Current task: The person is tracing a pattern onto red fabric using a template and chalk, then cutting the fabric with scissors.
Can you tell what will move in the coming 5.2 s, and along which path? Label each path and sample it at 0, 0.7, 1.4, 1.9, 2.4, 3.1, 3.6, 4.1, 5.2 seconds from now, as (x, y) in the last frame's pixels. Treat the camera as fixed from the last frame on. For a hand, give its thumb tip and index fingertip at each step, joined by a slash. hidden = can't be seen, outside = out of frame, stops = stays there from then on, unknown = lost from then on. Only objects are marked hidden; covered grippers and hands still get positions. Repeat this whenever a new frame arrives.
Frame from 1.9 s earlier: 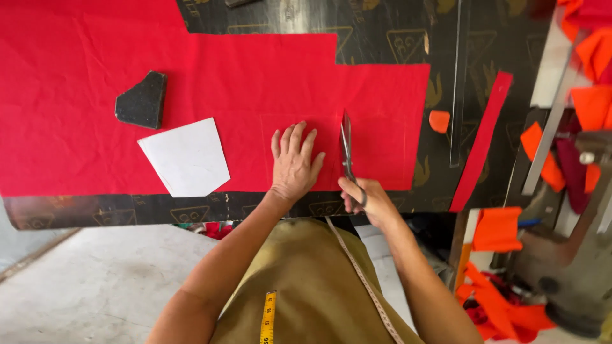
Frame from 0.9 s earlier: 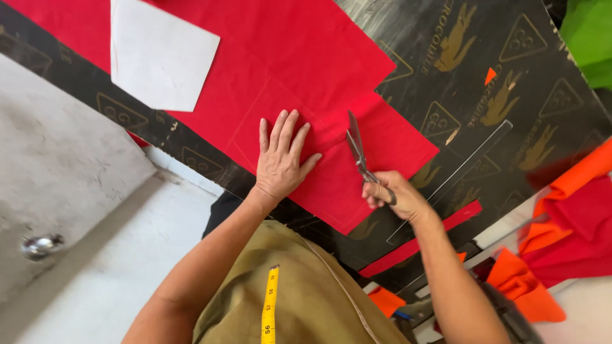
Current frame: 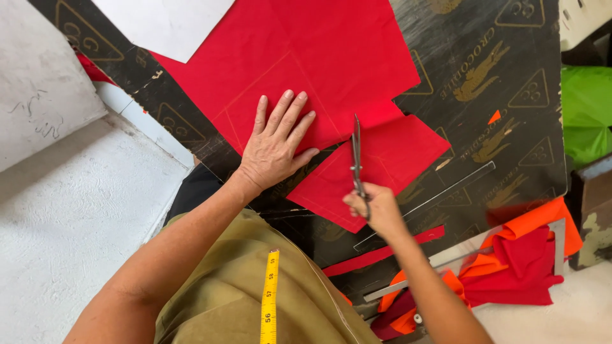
metal tailor's scissors: (357, 168) (343, 161) (371, 158) (362, 146) (356, 134) (349, 121) (340, 109) (334, 98) (159, 175)
right hand: (342, 197)/(348, 201) (319, 177)/(322, 192) (367, 193)/(379, 191) (357, 185)/(372, 184) (350, 173)/(366, 173) (339, 159)/(358, 163) (330, 147)/(351, 151) (326, 139)/(348, 142) (133, 200)/(126, 214)

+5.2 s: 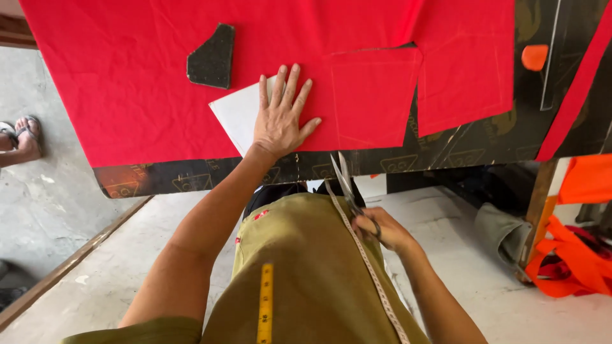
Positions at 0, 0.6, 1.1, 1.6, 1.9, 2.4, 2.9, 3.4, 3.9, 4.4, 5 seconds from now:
metal tailor's scissors: (350, 196) (340, 175) (336, 159) (333, 142) (331, 126) (329, 111) (367, 160) (482, 140) (445, 183) (439, 168) (436, 158)
red fabric pocket piece: (373, 97) (373, 97) (373, 97) (373, 97) (373, 97) (373, 97) (373, 97) (379, 109) (381, 129) (379, 135) (377, 136)
right hand: (354, 217)/(359, 231) (324, 198)/(344, 208) (319, 183)/(338, 195) (314, 163)/(329, 178) (311, 147)/(327, 164) (308, 132)/(324, 150) (353, 185)/(367, 200) (463, 155)/(462, 172) (446, 202)/(455, 214) (428, 190)/(444, 198) (423, 182)/(439, 190)

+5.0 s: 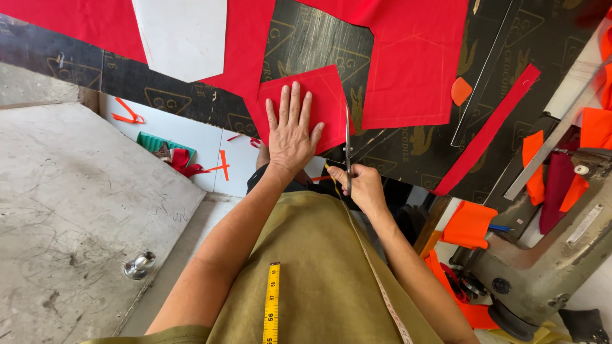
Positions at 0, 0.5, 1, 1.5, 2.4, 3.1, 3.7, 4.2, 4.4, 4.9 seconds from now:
metal tailor's scissors: (348, 150) (349, 152) (348, 150) (349, 146) (352, 142) (441, 128) (452, 111) (450, 107) (445, 100) (438, 90)
red fabric pocket piece: (303, 112) (303, 111) (301, 115) (301, 114) (291, 102) (517, 72) stops
red fabric pocket piece: (409, 82) (409, 82) (409, 82) (409, 82) (409, 82) (409, 82) (374, 98) stops
left hand: (324, 122)/(311, 92) (323, 123)/(311, 92) (318, 136)/(316, 99) (317, 135)/(316, 98) (306, 108)/(311, 83) (482, 58)/(488, 23) (404, 105)/(401, 80) stops
right hand: (328, 169)/(341, 183) (330, 168)/(340, 185) (334, 173)/(346, 186) (331, 167)/(346, 180) (335, 172)/(350, 183) (428, 148)/(433, 160) (454, 141)/(468, 142) (454, 135)/(472, 136) (448, 132)/(465, 130) (438, 121)/(457, 119)

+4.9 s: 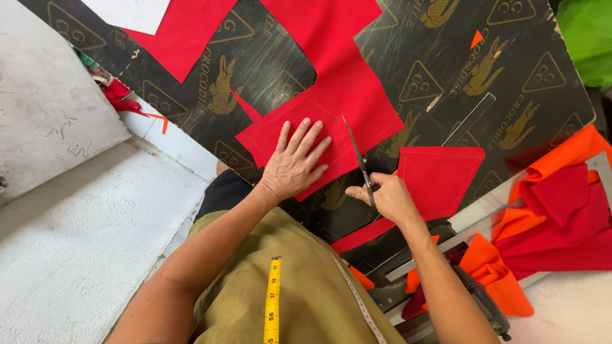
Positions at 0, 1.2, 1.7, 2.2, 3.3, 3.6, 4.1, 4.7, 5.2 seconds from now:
metal tailor's scissors: (362, 164) (356, 126) (357, 129) (298, 233) (263, 217) (275, 192) (278, 192) (284, 162) (288, 146)
red fabric pocket piece: (298, 141) (298, 141) (294, 143) (265, 122) (256, 115) stops
left hand: (327, 165)/(332, 137) (327, 167)/(330, 136) (317, 163)/(322, 133) (257, 136)/(266, 106) (261, 138)/(283, 118) (257, 136)/(283, 116) (257, 135)/(284, 112) stops
right hand: (348, 193)/(365, 199) (360, 158)/(386, 155) (350, 164)/(380, 169) (275, 242)/(271, 258) (252, 223)/(246, 239) (250, 206)/(258, 222) (251, 207)/(261, 224) (255, 176)/(266, 196) (259, 159)/(272, 180)

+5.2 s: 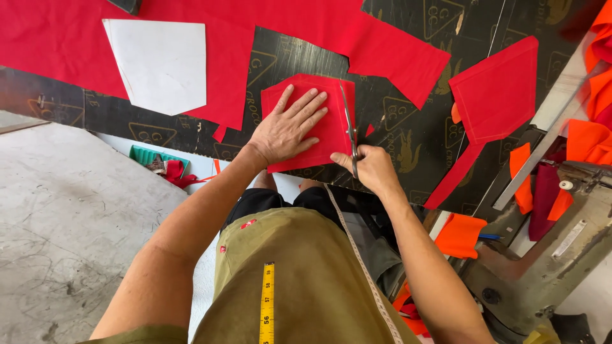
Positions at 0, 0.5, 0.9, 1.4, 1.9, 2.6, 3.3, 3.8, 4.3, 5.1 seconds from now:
metal tailor's scissors: (352, 133) (371, 191) (353, 191) (333, 186) (354, 180) (382, 202) (501, 166) (491, 171) stops
red fabric pocket piece: (495, 91) (495, 91) (495, 91) (495, 91) (495, 91) (495, 91) (495, 91) (495, 91) (512, 70) outside
red fabric pocket piece: (308, 121) (295, 137) (293, 124) (292, 121) (291, 121) (495, 96) (496, 101) (479, 96) (509, 79) outside
left hand: (319, 141)/(329, 107) (304, 149)/(291, 116) (308, 129)/(296, 97) (300, 127)/(278, 95) (292, 113)/(272, 88) (525, 93)/(533, 66) (531, 80)/(525, 60) (481, 92)/(468, 92) (490, 95)/(479, 84) (312, 69)/(285, 29)
right hand: (332, 157)/(351, 169) (355, 205)/(358, 222) (344, 208)/(345, 224) (319, 202)/(324, 217) (337, 195)/(343, 208) (371, 228)/(384, 238) (487, 176)/(487, 191) (539, 141)/(552, 136) (540, 80)/(552, 71) (337, 75)/(357, 32)

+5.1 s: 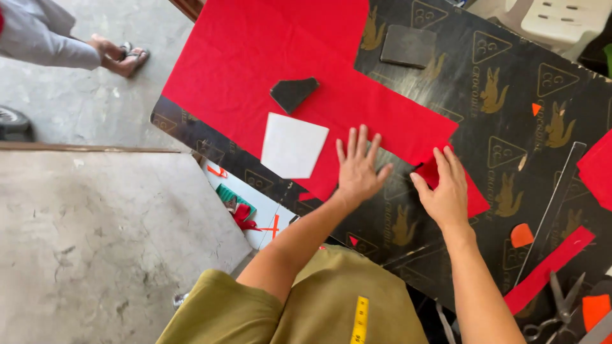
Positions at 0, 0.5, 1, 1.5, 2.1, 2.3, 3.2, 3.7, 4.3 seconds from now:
large red fabric sheet: (268, 67) (268, 67) (268, 67) (268, 67) (268, 67) (268, 67) (299, 123) (281, 111) (283, 102)
white paper pocket template: (293, 145) (293, 145) (314, 189) (535, 122) (540, 118) stops
dark angular stone weight: (293, 95) (293, 95) (293, 95) (326, 126) (419, 111) (442, 108) stops
left hand: (392, 166)/(379, 136) (280, 107)/(271, 82) (252, 142)/(244, 115) (328, 137)/(330, 113) (454, 124)/(471, 98) (398, 134)/(403, 110) (165, 126)/(170, 134) unknown
right hand: (412, 175)/(434, 150) (408, 173)/(421, 158) (328, 189)/(338, 179) (521, 159)/(539, 169) (452, 212)/(474, 202) (386, 205)/(407, 200) (407, 220)/(417, 221) (357, 196)/(360, 194) (493, 309)/(508, 304)

